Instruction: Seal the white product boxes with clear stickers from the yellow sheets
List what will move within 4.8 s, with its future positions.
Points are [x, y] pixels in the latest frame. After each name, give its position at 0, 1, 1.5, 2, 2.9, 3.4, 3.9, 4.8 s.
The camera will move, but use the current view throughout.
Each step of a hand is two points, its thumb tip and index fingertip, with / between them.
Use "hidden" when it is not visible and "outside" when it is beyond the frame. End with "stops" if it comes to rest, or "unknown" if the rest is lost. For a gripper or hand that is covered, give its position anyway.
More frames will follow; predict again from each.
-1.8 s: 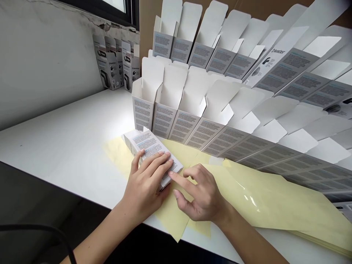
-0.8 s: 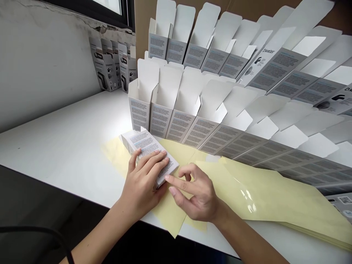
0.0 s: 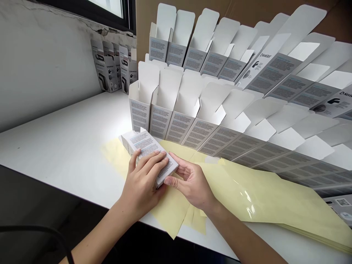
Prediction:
white product box: [150, 155] [150, 154] [149, 154] [150, 156] [153, 166] [207, 104] [261, 26] [245, 54]
left hand: [165, 175]/[170, 161] [164, 175]/[170, 161] [164, 174]/[170, 161] [166, 181]/[168, 161] [164, 176]/[129, 148] [253, 105]/[223, 65] [274, 38]/outside [247, 68]/[255, 43]
right hand: [163, 181]/[166, 151] [171, 167]/[166, 151] [170, 168]/[166, 151] [172, 163]/[162, 150] [183, 195]/[170, 171] [252, 121]/[261, 88] [283, 34]/outside [269, 54]/[269, 50]

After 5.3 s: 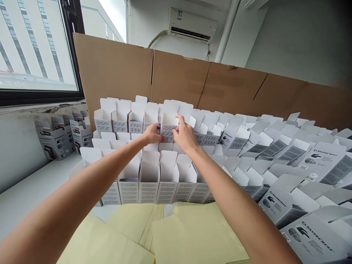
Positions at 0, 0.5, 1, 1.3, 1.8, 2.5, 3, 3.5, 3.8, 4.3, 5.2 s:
white product box: [81, 136] [81, 136] [81, 136] [81, 136] [81, 136] [80, 139] [79, 138] [69, 154] [57, 171] [26, 183] [98, 237]
right hand: [175, 130]/[175, 119] [171, 133]/[169, 134] [155, 141]/[151, 139] [101, 153]/[94, 150] [37, 173]/[38, 167] [71, 141]/[79, 133] [71, 140]/[72, 137] [59, 148]/[54, 145] [48, 159]/[43, 158] [2, 169]/outside outside/[122, 230]

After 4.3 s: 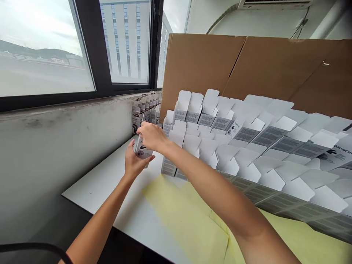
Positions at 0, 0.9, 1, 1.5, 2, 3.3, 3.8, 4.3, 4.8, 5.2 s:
white product box: [143, 147] [190, 197] [190, 202] stops
yellow sticker sheet: [289, 241] [289, 241] [289, 241] [289, 241] [294, 254] [284, 259] [280, 254] [276, 251] stops
left hand: [153, 156]/[135, 140] [168, 193]/[147, 177] [183, 202]/[166, 184] [272, 254]/[283, 245] [252, 224]/[249, 214] [276, 238]/[264, 233] [283, 248]/[266, 234] [283, 243]/[260, 224] [286, 249]/[265, 227] [273, 237]/[262, 222]
right hand: [144, 136]/[139, 137] [205, 228]/[210, 201] [206, 230]/[210, 202] [290, 250]/[282, 237] [290, 257]/[275, 240] [269, 234]/[263, 231] [281, 238]/[272, 233] [277, 250]/[275, 241] [275, 245]/[277, 255] [272, 245]/[274, 244]

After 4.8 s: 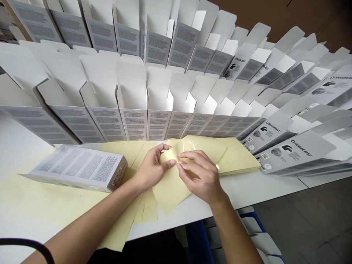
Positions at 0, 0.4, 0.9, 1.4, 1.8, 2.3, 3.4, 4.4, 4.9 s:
left hand: [185, 163]/[175, 153] [179, 157]/[174, 149] [176, 159]/[174, 143] [176, 158]/[175, 142] [178, 159]/[176, 140] [179, 160]/[176, 138] stops
right hand: [181, 164]/[181, 172] [179, 165]/[179, 164] [181, 164]/[177, 169] [181, 165]/[177, 169] [185, 162]/[181, 168] [183, 166]/[183, 175] [188, 170]/[194, 184] [186, 167]/[185, 172] [183, 167]/[184, 169]

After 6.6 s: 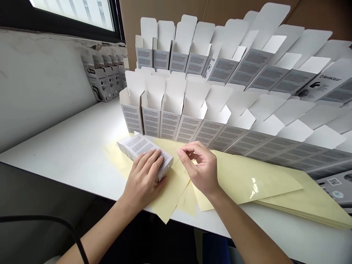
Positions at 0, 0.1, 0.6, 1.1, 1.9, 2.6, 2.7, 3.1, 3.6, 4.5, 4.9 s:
clear sticker: [178, 151] [177, 153] [173, 164] [168, 163] [166, 165] [163, 165] [163, 165] [162, 165] [164, 162] hidden hidden
right hand: [181, 151]/[179, 155] [181, 153]/[179, 158] [177, 165]/[172, 169] [173, 165]/[170, 166] [167, 169]/[166, 170] [164, 181]/[159, 168] [167, 176]/[162, 164] [163, 178]/[158, 167] [174, 159]/[166, 156] [165, 157]/[159, 151] [162, 161]/[158, 150]

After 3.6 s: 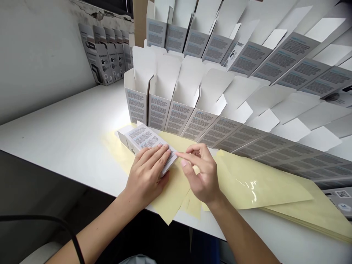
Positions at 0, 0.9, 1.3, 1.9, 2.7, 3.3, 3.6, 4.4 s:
white product box: [149, 145] [150, 145] [150, 145] [148, 145] [148, 144] [153, 148] [153, 152] outside
right hand: [185, 158]/[175, 153] [174, 155]/[166, 146] [171, 159]/[165, 146] [172, 153]/[164, 144] [174, 151]/[163, 144] [180, 153]/[165, 144] [184, 168]/[169, 146] [229, 60]/[218, 63]

